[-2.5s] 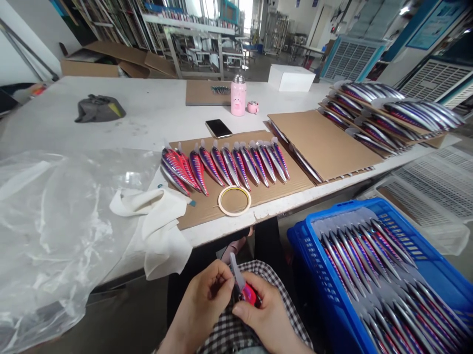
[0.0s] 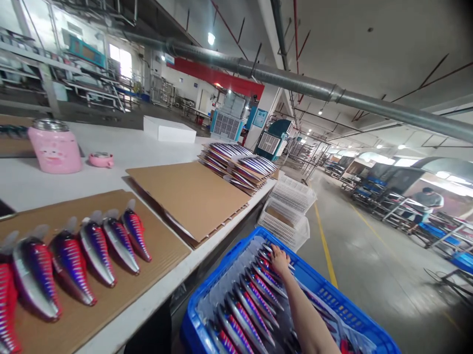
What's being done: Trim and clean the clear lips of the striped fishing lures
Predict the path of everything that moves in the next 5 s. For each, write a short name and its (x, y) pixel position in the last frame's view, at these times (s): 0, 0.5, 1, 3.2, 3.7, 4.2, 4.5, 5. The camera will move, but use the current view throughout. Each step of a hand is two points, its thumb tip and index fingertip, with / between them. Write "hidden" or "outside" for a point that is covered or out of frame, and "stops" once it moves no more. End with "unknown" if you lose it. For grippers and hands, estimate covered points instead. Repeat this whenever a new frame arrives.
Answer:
red and purple striped fishing lure: (278, 260) hidden hidden hidden hidden hidden (266, 288) (266, 288)

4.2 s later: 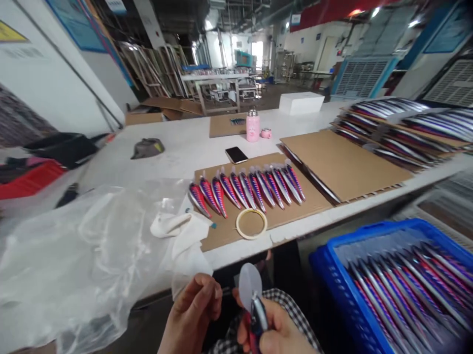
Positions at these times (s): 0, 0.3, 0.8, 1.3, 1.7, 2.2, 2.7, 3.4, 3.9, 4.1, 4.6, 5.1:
red and purple striped fishing lure: (257, 321) (262, 324) (263, 324) (266, 320) (266, 319) (265, 320) (266, 322) (265, 316) (264, 319) (265, 327) (267, 327) (271, 330)
left hand: (213, 285)/(211, 295) (233, 293)/(232, 287) (239, 298)/(244, 297) (254, 303)/(246, 296) (248, 305)/(253, 299) (247, 307)/(252, 302) (246, 304)/(250, 294) (250, 299)/(251, 293) (245, 299)/(252, 289) (241, 298)/(244, 290) (244, 294)/(244, 292) (242, 320)/(261, 300)
right hand: (267, 346)/(243, 334) (267, 347)/(248, 328) outside/(244, 309) (273, 340)/(254, 288) (270, 342)/(259, 286) (257, 340)/(256, 292) (255, 343)/(253, 294) (256, 333)/(254, 291) (252, 334)/(253, 292) (260, 340)/(249, 294) (269, 345)/(254, 294) (280, 341)/(253, 309)

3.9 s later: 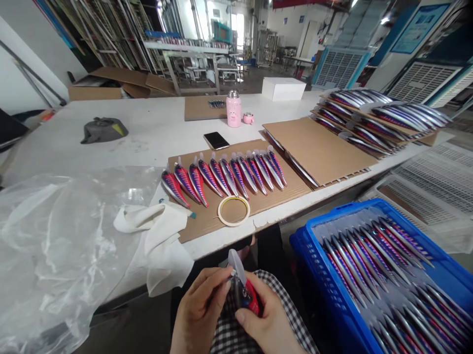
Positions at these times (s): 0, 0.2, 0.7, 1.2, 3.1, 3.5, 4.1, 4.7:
red and purple striped fishing lure: (247, 299) (247, 307) (249, 306) (253, 308) (265, 299) (258, 302) (252, 308) (253, 311)
left hand: (227, 285)/(234, 274) (223, 284)/(226, 276) (226, 279)/(225, 278) (224, 304)/(243, 283) unknown
right hand: (235, 315)/(235, 276) (242, 319)/(231, 279) (251, 323)/(236, 278) (262, 317)/(236, 292) (277, 310)/(246, 289) (258, 318)/(247, 274) (259, 330)/(239, 286) (251, 333)/(241, 282)

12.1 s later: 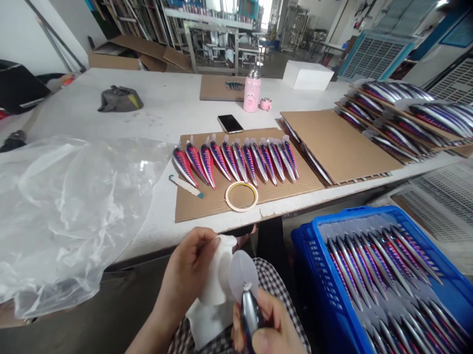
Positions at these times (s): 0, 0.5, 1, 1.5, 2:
red and purple striped fishing lure: (251, 320) (257, 342) outside outside outside
white wiping cloth: (214, 290) (252, 273) (235, 308) (227, 305) (223, 296)
left hand: (216, 241)/(215, 245) (243, 270)/(244, 275) outside outside outside
right hand: (256, 346)/(235, 324) outside/(243, 352) outside outside outside

